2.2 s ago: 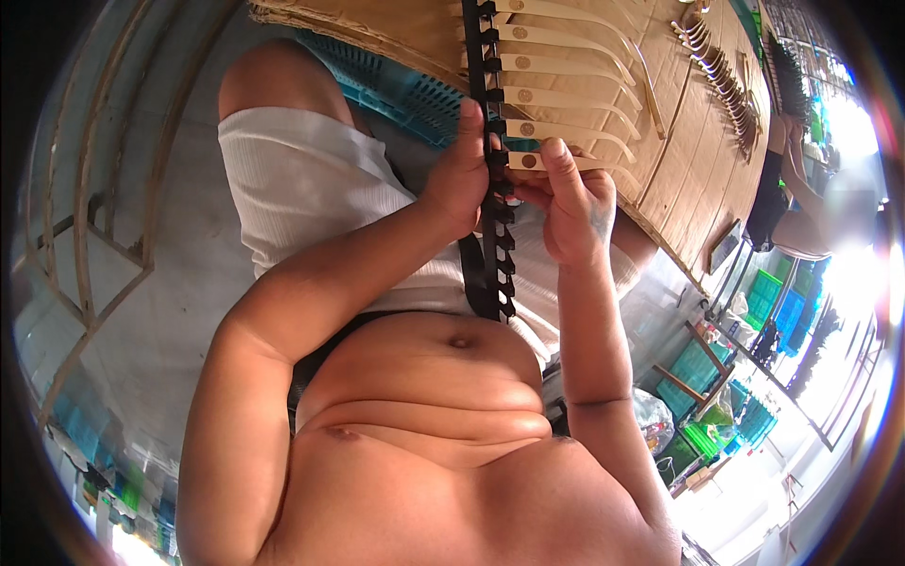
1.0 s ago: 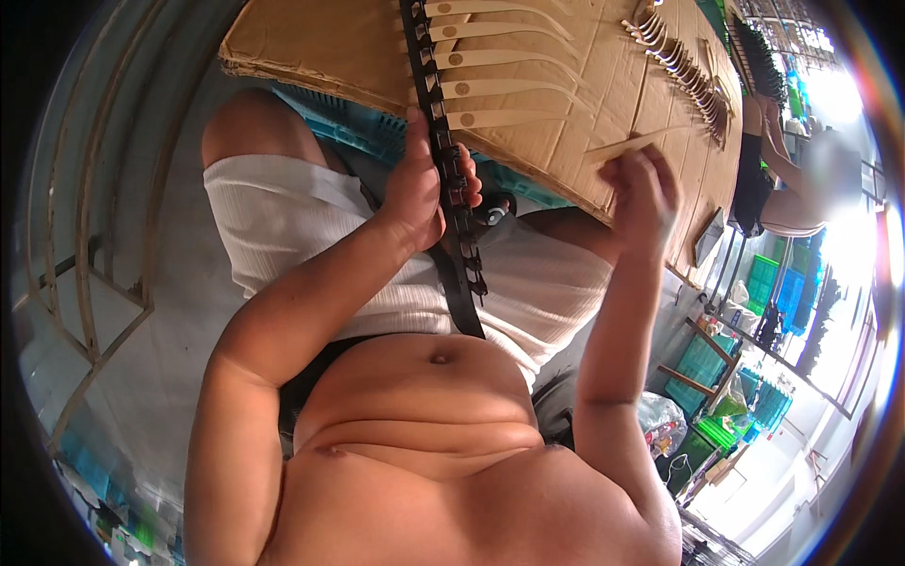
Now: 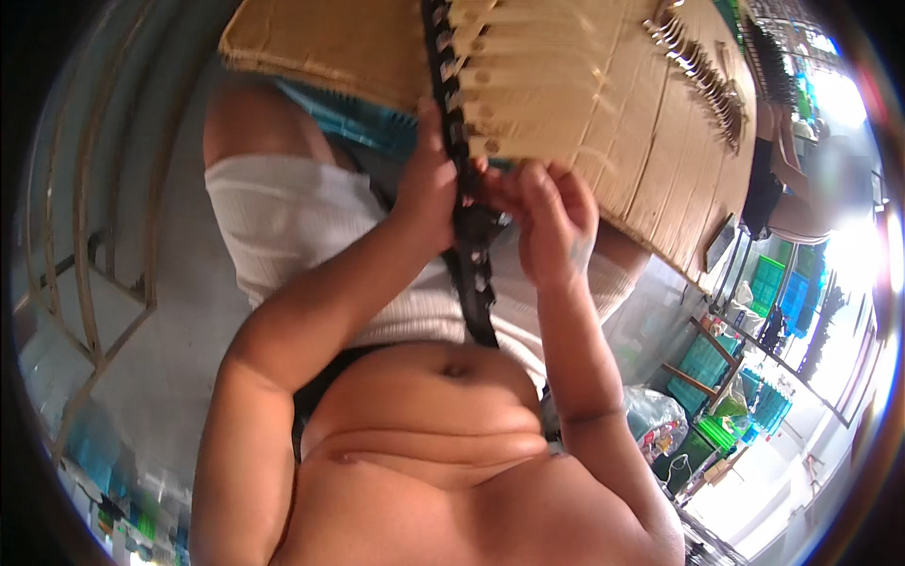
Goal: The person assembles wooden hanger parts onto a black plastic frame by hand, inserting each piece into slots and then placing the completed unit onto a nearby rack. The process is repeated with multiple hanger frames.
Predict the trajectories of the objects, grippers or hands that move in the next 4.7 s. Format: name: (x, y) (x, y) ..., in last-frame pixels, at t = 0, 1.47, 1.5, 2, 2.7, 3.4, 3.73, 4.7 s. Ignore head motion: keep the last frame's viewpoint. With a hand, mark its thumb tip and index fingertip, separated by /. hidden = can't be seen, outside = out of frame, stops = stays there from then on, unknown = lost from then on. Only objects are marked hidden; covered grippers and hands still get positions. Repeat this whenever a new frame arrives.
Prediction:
black plastic clip strip: (445, 71) (432, 2) (430, 7) (433, 41) (447, 77) (434, 40) (423, 7) outside
curved tan arm piece: (537, 113) (517, 56) (513, 64) (521, 68) (530, 88) (523, 83) (518, 85) (481, 92)
curved tan arm piece: (544, 149) (528, 88) (524, 98) (527, 103) (534, 121) (533, 115) (525, 115) (489, 124)
curved tan arm piece: hidden (693, 167) (681, 178) (549, 141) (546, 154) (536, 150) (523, 148) (490, 151)
left hand: (421, 108)/(479, 143) (410, 114)/(455, 160) (414, 111)/(462, 158) (412, 121)/(469, 160) (424, 125)/(495, 139) (418, 115)/(472, 156) (411, 116)/(459, 158) (397, 140)/(447, 185)
right hand: (538, 171)/(526, 166) (641, 147)/(641, 138) (643, 156)/(641, 144) (529, 140)/(515, 137) (527, 151)/(518, 155) (596, 198)/(552, 163) (673, 161)/(606, 101) (677, 51)/(664, 18)

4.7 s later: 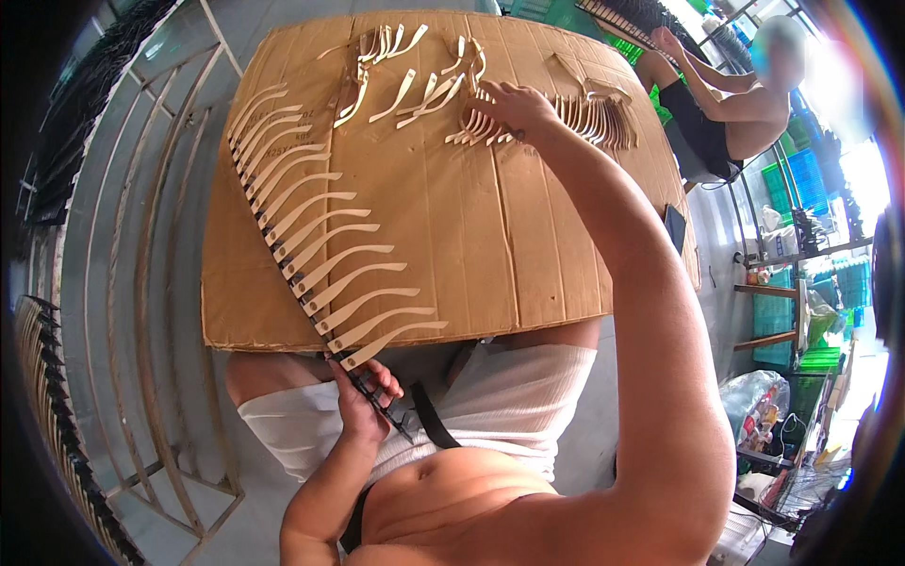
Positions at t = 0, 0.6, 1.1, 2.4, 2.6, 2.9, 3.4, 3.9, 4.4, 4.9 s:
black plastic clip strip: (284, 269) (282, 284) (300, 282) (341, 317) (345, 323) (345, 325) stops
curved tan arm piece: (365, 299) (364, 284) (364, 271) (363, 271) (357, 272) (355, 274) (356, 272) (356, 272) (354, 275) hidden
curved tan arm piece: (379, 320) (379, 304) (378, 290) (379, 291) (373, 291) stops
curved tan arm piece: (393, 334) (381, 329) (392, 307) (396, 311) (389, 311) stops
bunch of curved tan arm pieces: (488, 113) (515, 114) (524, 279) (432, 345) (431, 344) (445, 363) (439, 391) (494, 482) (440, 362) (438, 358)
left hand: (329, 361)/(376, 372) (325, 359)/(364, 375) (332, 346)/(378, 349) (339, 340)/(380, 348) (339, 340)/(382, 346) (342, 349)/(396, 363) stops
right hand: (507, 115)/(474, 100) (493, 104)/(491, 103) (494, 278)/(493, 266) (407, 333)/(409, 341) (407, 331)/(410, 338) (423, 356)/(425, 345) (419, 392)/(419, 378) (473, 507)/(463, 494) (424, 346)/(414, 344) (420, 341)/(412, 342)

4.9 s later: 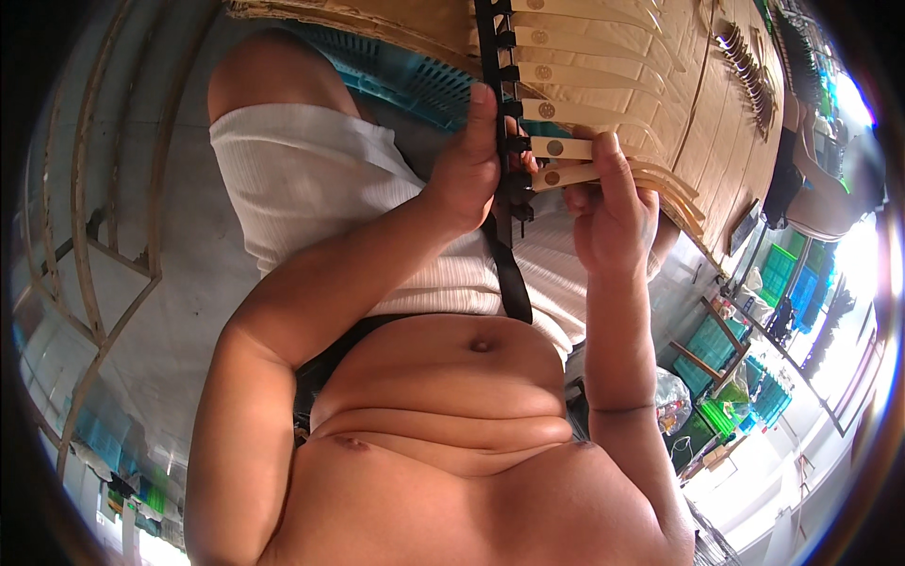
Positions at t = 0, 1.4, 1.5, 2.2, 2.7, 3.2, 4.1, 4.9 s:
black plastic clip strip: (498, 64) (495, 67) (497, 65) (479, 4) outside (484, 31) (489, 42) (492, 43)
curved tan arm piece: (577, 40) (577, 38) (579, 37) (569, 31) (577, 25) (567, 15) (572, 13) (575, 16)
curved tan arm piece: (583, 75) (578, 73) (580, 72) (573, 65) (580, 57) (571, 46) (574, 47) (580, 48)
bunch of curved tan arm pieces: (615, 173) (606, 189) (610, 192) (613, 273) (614, 281) (601, 220) (597, 206) (609, 222)
left hand: (466, 87)/(520, 145) (467, 107)/(520, 169) (468, 114)/(523, 175) (456, 114)/(517, 175) (461, 110)/(520, 181) (464, 109)/(519, 163) (461, 104)/(514, 157) (468, 107)/(519, 158)
right hand: (614, 139)/(578, 132) (607, 172)/(579, 163) (604, 188)/(577, 174) (601, 274)/(583, 251) (591, 286)/(578, 263) (608, 228)/(594, 207) (591, 195)/(572, 180) (583, 196)/(571, 193)

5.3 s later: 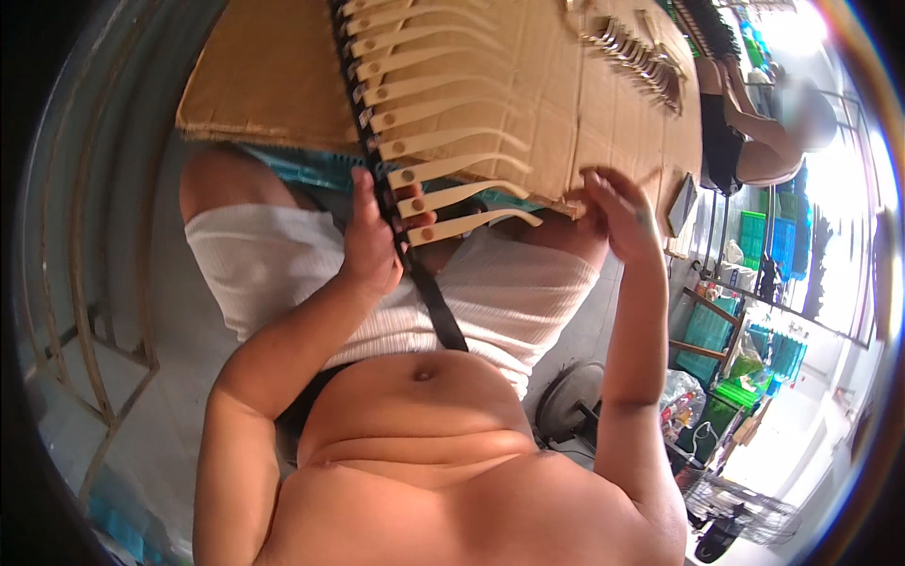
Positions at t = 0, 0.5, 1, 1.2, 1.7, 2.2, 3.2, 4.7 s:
black plastic clip strip: (353, 85) (348, 60) (306, 124) (248, 141) (432, 208) (426, 166) (420, 183) (438, 210)
curved tan arm piece: (424, 81) (429, 61) hidden hidden hidden hidden hidden hidden
curved tan arm piece: (436, 106) (435, 85) hidden hidden hidden hidden hidden hidden
curved tan arm piece: (444, 134) (441, 107) hidden hidden hidden hidden hidden hidden
left hand: (353, 172)/(407, 184) (350, 155)/(394, 173) (263, 312)/(325, 349) (195, 403)/(258, 417) (183, 305)/(219, 265) (173, 165)/(220, 168) (195, 133)/(249, 162) (283, 213)/(345, 239)
right hand: (592, 173)/(584, 169) (594, 195)/(580, 191) (391, 100)/(315, 126) (259, 123)/(242, 134) (447, 213)/(433, 211) (496, 183)/(511, 151) (512, 222)/(522, 193) (496, 235)/(500, 205)

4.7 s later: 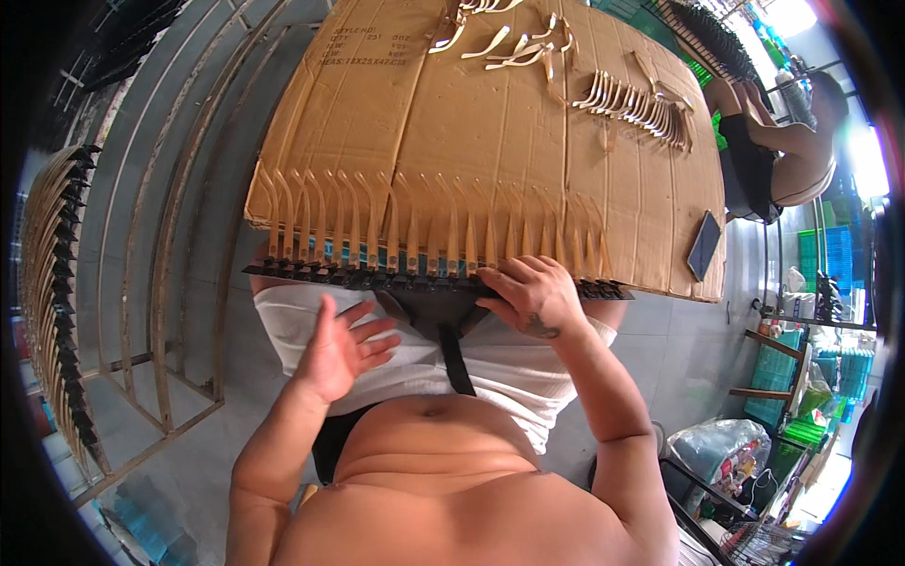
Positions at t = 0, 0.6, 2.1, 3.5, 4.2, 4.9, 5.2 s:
black plastic clip strip: (438, 283) (412, 280) (79, 130) (80, 139) hidden hidden hidden
black plastic clip strip: hidden hidden hidden hidden (116, 47) (346, 200) (497, 251)
left hand: (318, 287)/(368, 307) (376, 261)/(395, 256) (234, 294)/(260, 288) (84, 130)/(84, 132) (110, 77)/(106, 69) (200, 153)/(252, 150) (304, 182)/(345, 197)
right hand: (489, 301)/(490, 275) (622, 314)/(606, 300) (121, 128)/(117, 129) (121, 141)/(109, 122) (170, 11)/(162, 27) (576, 307)/(556, 301) (655, 309)/(649, 294)

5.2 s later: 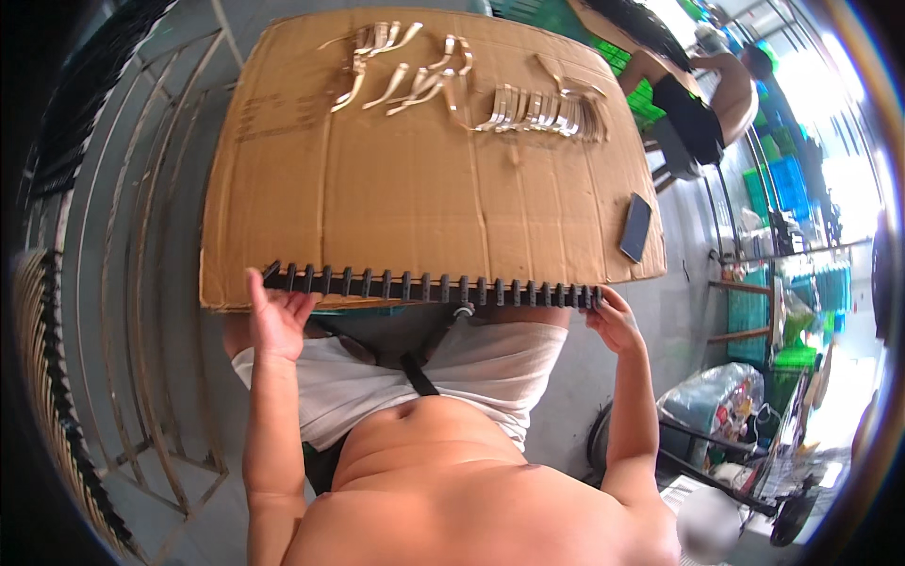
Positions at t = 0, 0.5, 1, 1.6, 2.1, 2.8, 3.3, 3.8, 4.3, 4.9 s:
black plastic clip strip: (431, 290) (446, 287) (436, 298) (411, 296) (400, 298) (405, 298) (403, 297) (404, 299) (414, 299) (399, 298)
curved tan arm piece: hidden hidden hidden (320, 235) (321, 243) (316, 253) (315, 262) (318, 249) (314, 268) (272, 274)
left hand: (246, 268)/(285, 270) (265, 274)/(289, 283) (277, 303)/(303, 311) (288, 302)/(309, 305) (314, 306)/(330, 318) (317, 307)/(332, 320) (317, 306)/(332, 317) (316, 306)/(331, 318) (329, 308)/(349, 321) (292, 306)/(306, 318)
right hand: (598, 300)/(590, 287) (591, 236)/(587, 226) (521, 155)/(524, 161) (315, 261)/(314, 259) (317, 267)/(319, 266) (316, 271)/(314, 268) (317, 275)/(317, 270) (316, 271)/(317, 266) (328, 277)/(320, 263) (431, 88)/(402, 69)

